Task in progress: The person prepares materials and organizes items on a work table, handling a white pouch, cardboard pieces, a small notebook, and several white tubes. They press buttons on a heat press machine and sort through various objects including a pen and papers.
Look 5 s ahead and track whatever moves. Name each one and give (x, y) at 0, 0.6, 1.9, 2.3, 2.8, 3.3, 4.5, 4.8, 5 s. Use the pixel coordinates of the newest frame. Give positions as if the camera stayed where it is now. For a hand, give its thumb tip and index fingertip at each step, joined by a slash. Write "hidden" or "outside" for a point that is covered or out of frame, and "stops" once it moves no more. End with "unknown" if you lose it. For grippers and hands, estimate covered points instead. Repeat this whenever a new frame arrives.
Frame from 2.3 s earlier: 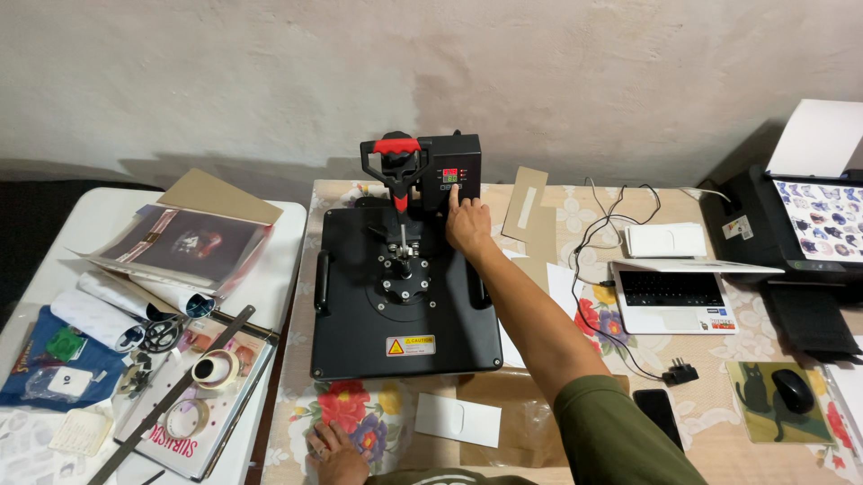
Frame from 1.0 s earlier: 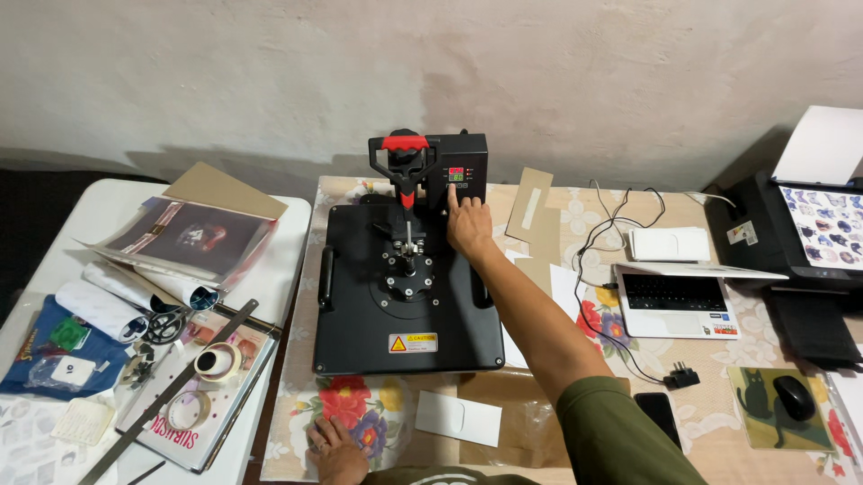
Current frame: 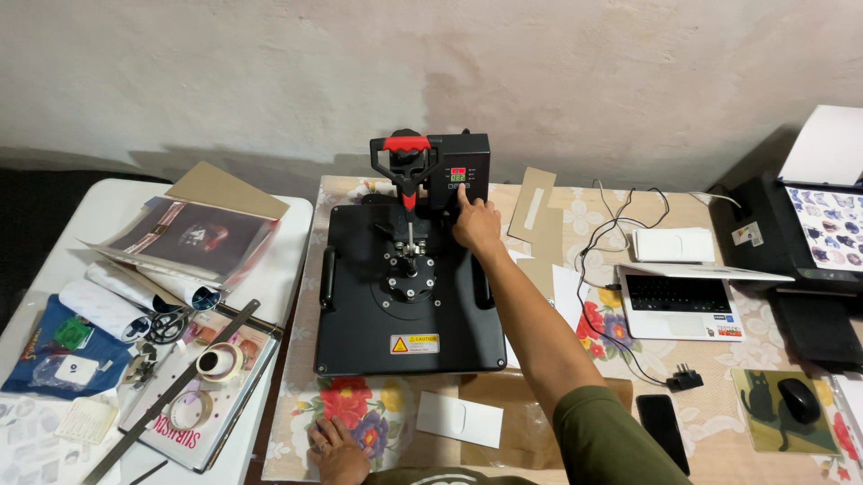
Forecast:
white pouch: (460, 419) (460, 419) (460, 419) (460, 419) (460, 419) (460, 419) (470, 410) (470, 413) (484, 406)
left hand: (370, 447)/(331, 415) (371, 446)/(330, 414) (374, 443)/(333, 414) (374, 445)/(333, 413) (375, 444)/(335, 412) (435, 440)/(409, 410) (464, 441)/(442, 420) (491, 448)/(474, 424) (503, 443)/(490, 407)
right hand: (455, 216)/(462, 183) (454, 216)/(462, 182) (455, 214)/(463, 181) (450, 210)/(464, 182) (485, 205)/(482, 192) (483, 446)/(477, 431) (491, 442)/(489, 406) (499, 441)/(483, 419) (506, 441)/(491, 409)

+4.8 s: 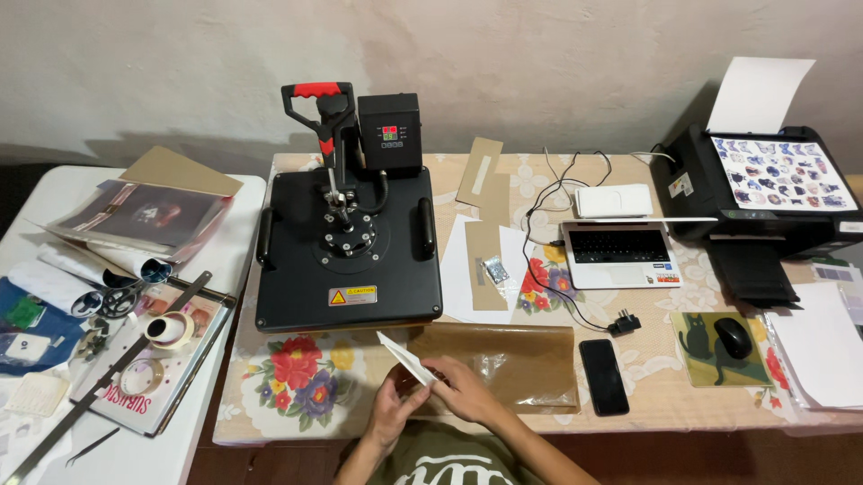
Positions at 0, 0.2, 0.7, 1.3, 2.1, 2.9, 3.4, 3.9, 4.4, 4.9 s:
white pouch: (407, 360) (411, 344) (424, 334) (400, 350) (397, 339) (449, 358) (451, 337) (424, 337) (428, 340) (442, 351)
left hand: (426, 390)/(415, 372) (427, 376)/(419, 346) (430, 352)/(420, 312) (414, 360)/(404, 322) (406, 351)/(390, 326) (451, 385)/(451, 382) (469, 399)/(421, 325) (437, 393)/(409, 331) (453, 395)/(425, 338) (457, 405)/(432, 339)
right hand: (430, 379)/(419, 364) (426, 370)/(416, 344) (451, 343)/(432, 331) (451, 381)/(431, 341) (429, 405)/(425, 355) (447, 379)/(454, 385) (438, 401)/(432, 341) (431, 416)/(423, 368) (454, 396)/(446, 375) (467, 385)/(462, 370)

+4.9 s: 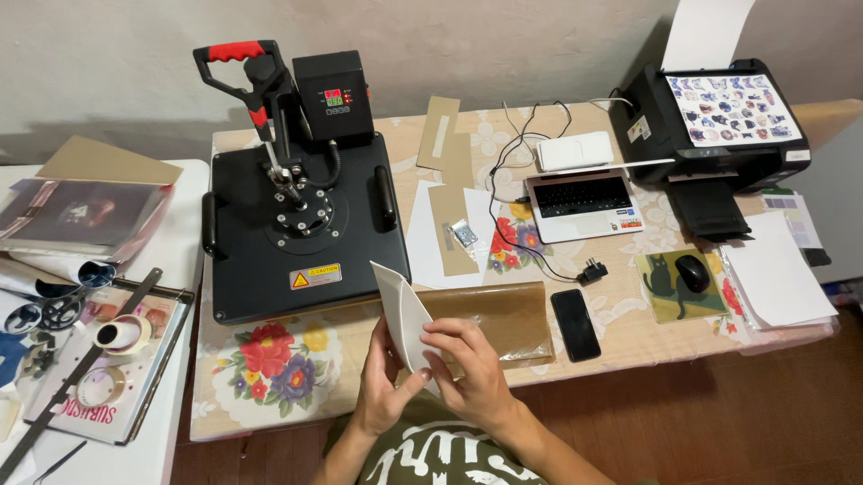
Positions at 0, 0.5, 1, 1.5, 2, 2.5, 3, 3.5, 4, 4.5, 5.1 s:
white pouch: (406, 321) (411, 328) (409, 323) (370, 341) (298, 379) (256, 421) (301, 387) (351, 356) (337, 367) stops
left hand: (426, 372)/(396, 310) (422, 374)/(406, 310) (426, 376)/(406, 306) (376, 353)/(377, 352) (337, 381)/(337, 376) (279, 413)/(274, 401) (215, 478)/(168, 484) outside outside outside outside
right hand: (431, 352)/(424, 337) (433, 349)/(424, 331) (425, 359)/(420, 330) (408, 348)/(401, 336) (329, 375)/(333, 352) (308, 395)/(293, 388) (350, 378)/(339, 365) (379, 353)/(366, 332) (312, 394)/(319, 363) (107, 482)/(113, 416) outside/(56, 411)

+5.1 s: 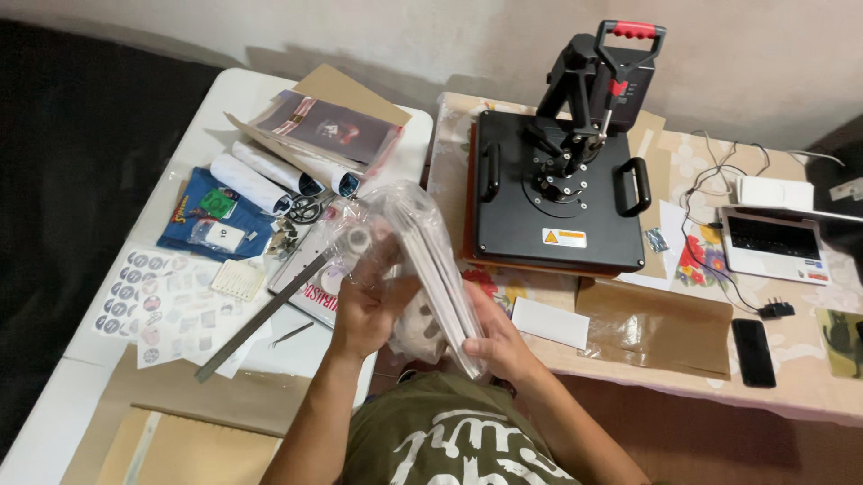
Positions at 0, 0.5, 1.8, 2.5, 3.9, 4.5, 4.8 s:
clear plastic bag of white pouches: (429, 276) (455, 310) (458, 296) (453, 308) (269, 375) (278, 371) (296, 340)
left hand: (431, 284)/(423, 242) (398, 270)/(412, 256) (489, 355)/(481, 302) (447, 361)/(432, 327) (283, 400)/(289, 402) (293, 360)/(266, 354) (326, 283)/(294, 256)
right hand: (457, 354)/(439, 278) (464, 311)/(454, 299) (522, 301)/(458, 297) (481, 303)/(471, 281) (457, 330)/(454, 332) (390, 296)/(391, 297) (372, 276)/(388, 279)

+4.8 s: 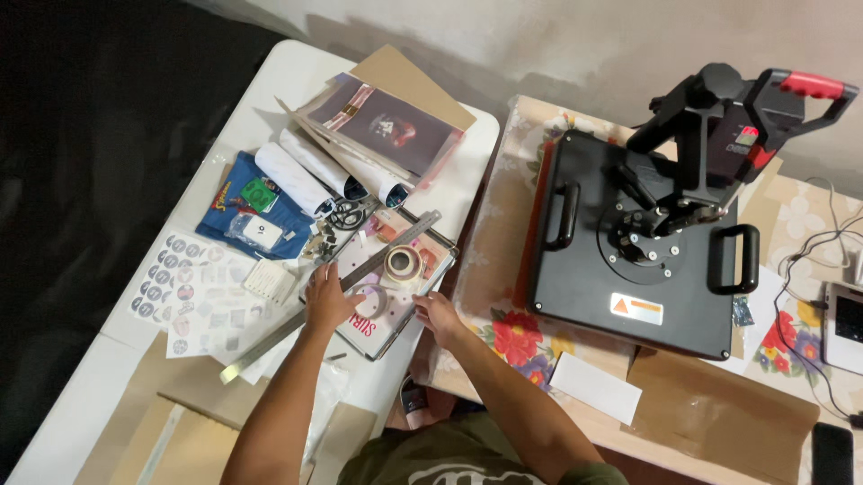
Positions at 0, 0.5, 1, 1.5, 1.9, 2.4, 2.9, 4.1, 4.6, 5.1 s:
stack of printed sheets and black board: (386, 283) (389, 277) (383, 275) (382, 275) (382, 270) (385, 271) (387, 265) (390, 258) (379, 248) (383, 270)
long metal ruler: (338, 287) (338, 287) (339, 270) (331, 269) stops
cream masking tape roll: (402, 264) (402, 264) (384, 245) (358, 226) stops
left hand: (364, 298)/(335, 263) (365, 283)/(336, 250) (346, 281)/(333, 254) (346, 277)/(334, 251) (391, 320)/(379, 275) (379, 311)/(378, 273) (371, 300)/(371, 277) (388, 324)/(371, 273) (360, 296)/(356, 259) (401, 322)/(384, 284)
right hand: (413, 294)/(429, 294) (414, 288)/(433, 289) (381, 287)/(412, 265) (374, 295)/(407, 271) (387, 288)/(411, 278) (400, 285)/(407, 275) (390, 289)/(388, 265) (375, 289)/(396, 266) (375, 315)/(387, 290) (408, 292)/(433, 286)

